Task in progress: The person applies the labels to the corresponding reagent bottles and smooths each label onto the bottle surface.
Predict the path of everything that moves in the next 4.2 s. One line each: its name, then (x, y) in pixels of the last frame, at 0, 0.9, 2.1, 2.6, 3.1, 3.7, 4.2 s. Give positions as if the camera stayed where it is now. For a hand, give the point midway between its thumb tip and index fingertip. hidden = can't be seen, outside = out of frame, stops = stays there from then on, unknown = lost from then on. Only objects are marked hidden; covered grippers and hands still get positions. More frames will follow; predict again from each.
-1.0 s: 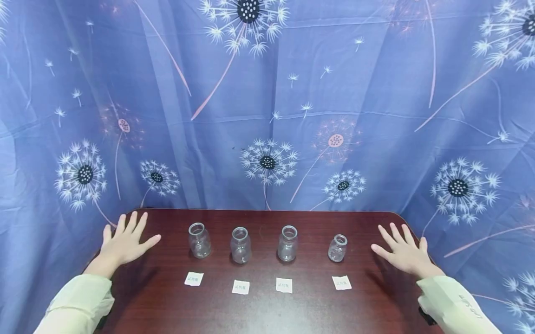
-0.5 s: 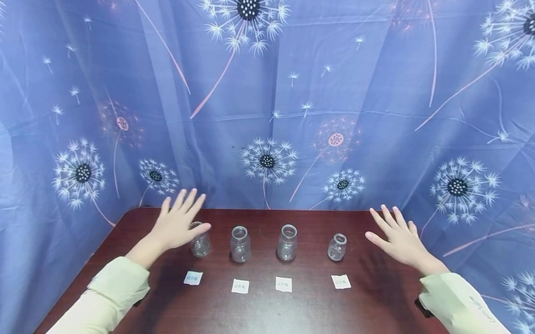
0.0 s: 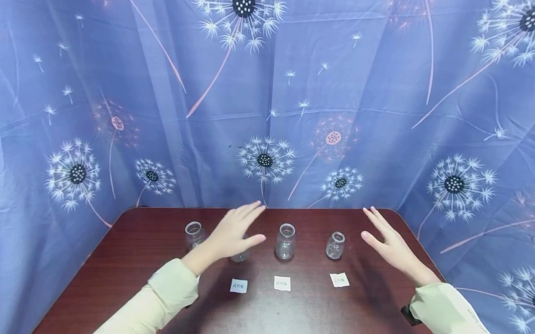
white adhesive label with handwriting: (339, 279) (339, 279) (338, 278) (338, 278) (339, 279) (342, 274) (343, 266)
left hand: (267, 222) (324, 268) (335, 279) (336, 280) (336, 279) (335, 274) (339, 267)
right hand: (366, 222) (352, 264) (347, 279) (347, 279) (347, 279) (348, 276) (349, 268)

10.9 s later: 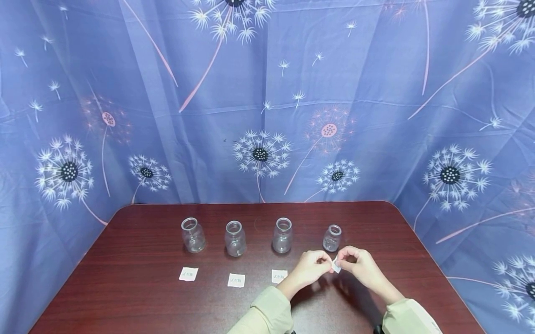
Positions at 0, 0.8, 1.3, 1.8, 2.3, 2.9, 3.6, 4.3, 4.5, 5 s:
white label backing paper: hidden (332, 258) (329, 257) (323, 252) (327, 258) (333, 268) stops
left hand: (334, 266) (331, 263) (325, 261) (323, 258) (326, 263) (326, 267) (333, 255) (338, 264) stops

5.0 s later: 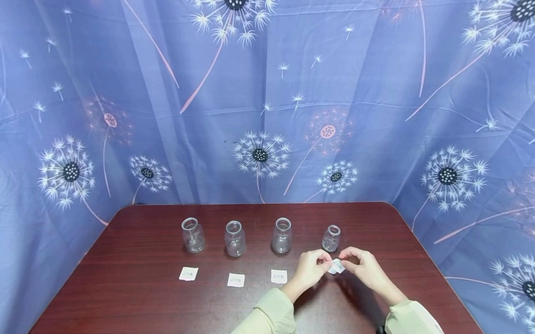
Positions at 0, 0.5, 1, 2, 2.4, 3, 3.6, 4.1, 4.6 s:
white adhesive label with handwriting: (338, 265) (334, 259) (334, 255) (333, 249) stops
left hand: (334, 263) (329, 258) (328, 257) (329, 252) (329, 250) (328, 246) (333, 239) (332, 237) (329, 237)
right hand: (343, 261) (347, 256) (345, 255) (344, 251) (344, 250) (344, 245) (337, 237) stops

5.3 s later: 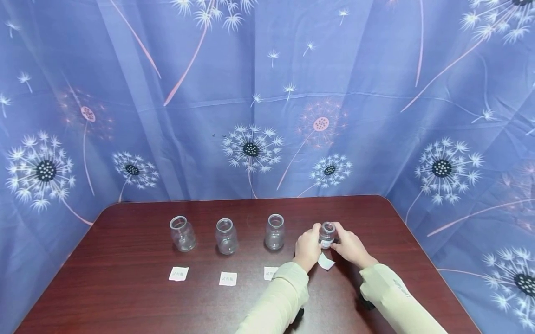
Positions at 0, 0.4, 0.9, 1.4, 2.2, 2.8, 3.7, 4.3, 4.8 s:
left hand: (324, 236) (321, 235) (324, 233) (318, 224) (278, 252) (269, 271) (268, 275) stops
right hand: (334, 235) (335, 233) (334, 235) (344, 222) (298, 245) (280, 270) (279, 276) stops

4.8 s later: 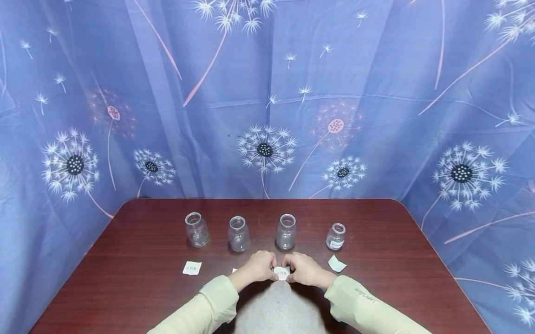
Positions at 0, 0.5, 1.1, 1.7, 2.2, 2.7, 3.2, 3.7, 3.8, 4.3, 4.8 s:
white adhesive label with handwriting: (282, 273) (283, 273) (286, 258) (284, 257) (287, 261) (286, 260) (286, 260) (288, 258) (288, 256) (289, 260) (288, 265)
left hand: (278, 274) (280, 271) (282, 259) (282, 255) (287, 258) (286, 257) (286, 256) (286, 258) (286, 258) (286, 256) (286, 261)
right hand: (289, 274) (291, 272) (293, 259) (292, 254) (291, 256) (291, 255) (292, 256) (296, 255) (297, 255) (295, 257) (295, 259)

